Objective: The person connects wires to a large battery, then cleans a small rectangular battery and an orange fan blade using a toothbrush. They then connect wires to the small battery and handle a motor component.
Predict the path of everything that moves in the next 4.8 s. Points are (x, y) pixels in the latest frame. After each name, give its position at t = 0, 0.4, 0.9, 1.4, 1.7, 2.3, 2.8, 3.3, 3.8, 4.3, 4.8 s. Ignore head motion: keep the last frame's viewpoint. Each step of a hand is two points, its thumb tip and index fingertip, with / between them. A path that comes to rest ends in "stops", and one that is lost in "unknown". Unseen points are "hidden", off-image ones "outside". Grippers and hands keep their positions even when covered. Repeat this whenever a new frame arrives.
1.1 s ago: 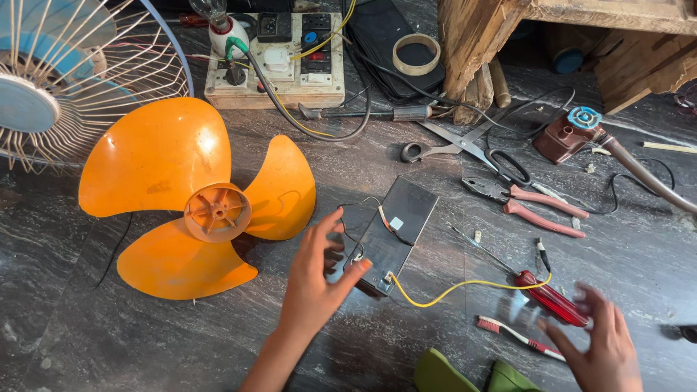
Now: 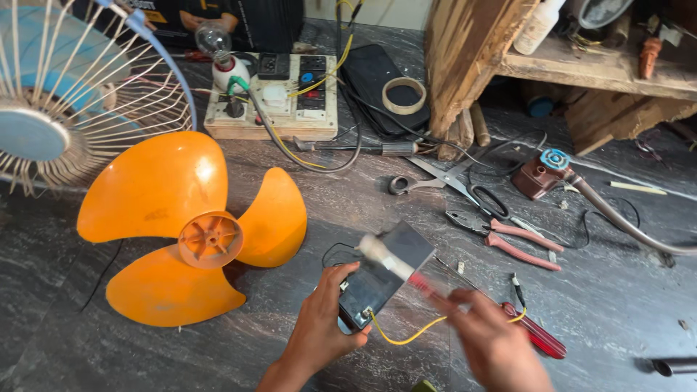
small black and red battery: (386, 277) (388, 288) (388, 289) (395, 288) (394, 290) (393, 288) (387, 258) (364, 182) (357, 172) stops
red and white toothbrush: (409, 275) (447, 274) (433, 292) (457, 277) (481, 262) (482, 270) (661, 331) stops
orange fan blade: (209, 240) (209, 240) (209, 240) (209, 240) (209, 240) (209, 240) (209, 240) (209, 240) (207, 268) (238, 294) (238, 294)
brown pump motor with hose: (541, 174) (541, 174) (541, 174) (541, 174) (541, 174) (541, 174) (541, 174) (544, 198) (508, 253) (410, 335) (400, 335)
left hand: (372, 330)/(359, 265) (361, 339)/(360, 263) (374, 336)/(342, 252) (376, 339)/(343, 257) (376, 337)/(345, 259) (375, 339)/(350, 258) (373, 297)/(340, 243) (357, 212)/(323, 176) (359, 263)/(325, 213) (410, 335)/(407, 322) (377, 301)/(407, 331)
right hand: (484, 309)/(469, 287) (487, 308)/(474, 283) (488, 328)/(467, 303) (477, 329)/(458, 290) (481, 321)/(464, 287) (507, 309)/(503, 282) (587, 234)/(609, 203) (606, 213)/(610, 196) (585, 244)/(574, 225) (443, 293)/(438, 285) (460, 384)/(445, 334)

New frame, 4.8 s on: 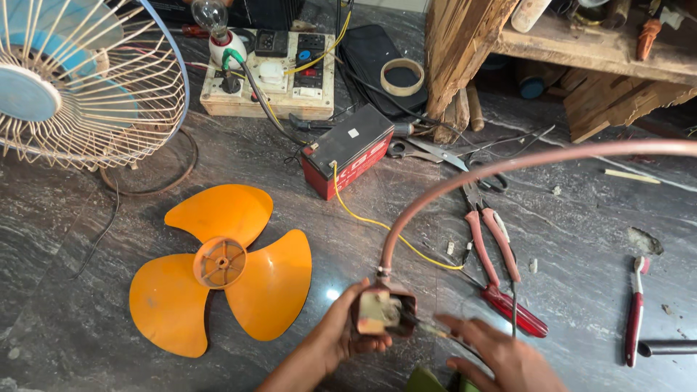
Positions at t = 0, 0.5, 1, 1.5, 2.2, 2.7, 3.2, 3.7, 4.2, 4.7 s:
brown pump motor with hose: (386, 313) (386, 291) (386, 281) (364, 258) (379, 286) (376, 275) (377, 278) (368, 269) (379, 289) (380, 315)
left hand: (364, 279)/(393, 309) (356, 261)/(382, 308) (372, 270)/(367, 256) (342, 243)/(350, 240) (361, 275)/(363, 261) (358, 264)/(361, 256) (362, 272)/(364, 258) (356, 297)/(363, 261) (387, 320)/(366, 246) (385, 354)/(391, 289)
right hand: (441, 359)/(429, 311) (438, 370)/(402, 338) (438, 359)/(400, 327) (464, 347)/(426, 305) (561, 282)/(560, 270) (510, 276)/(516, 247) (512, 347)/(531, 279) (476, 288)/(464, 270) (423, 303)/(427, 304) (416, 340)/(412, 333)

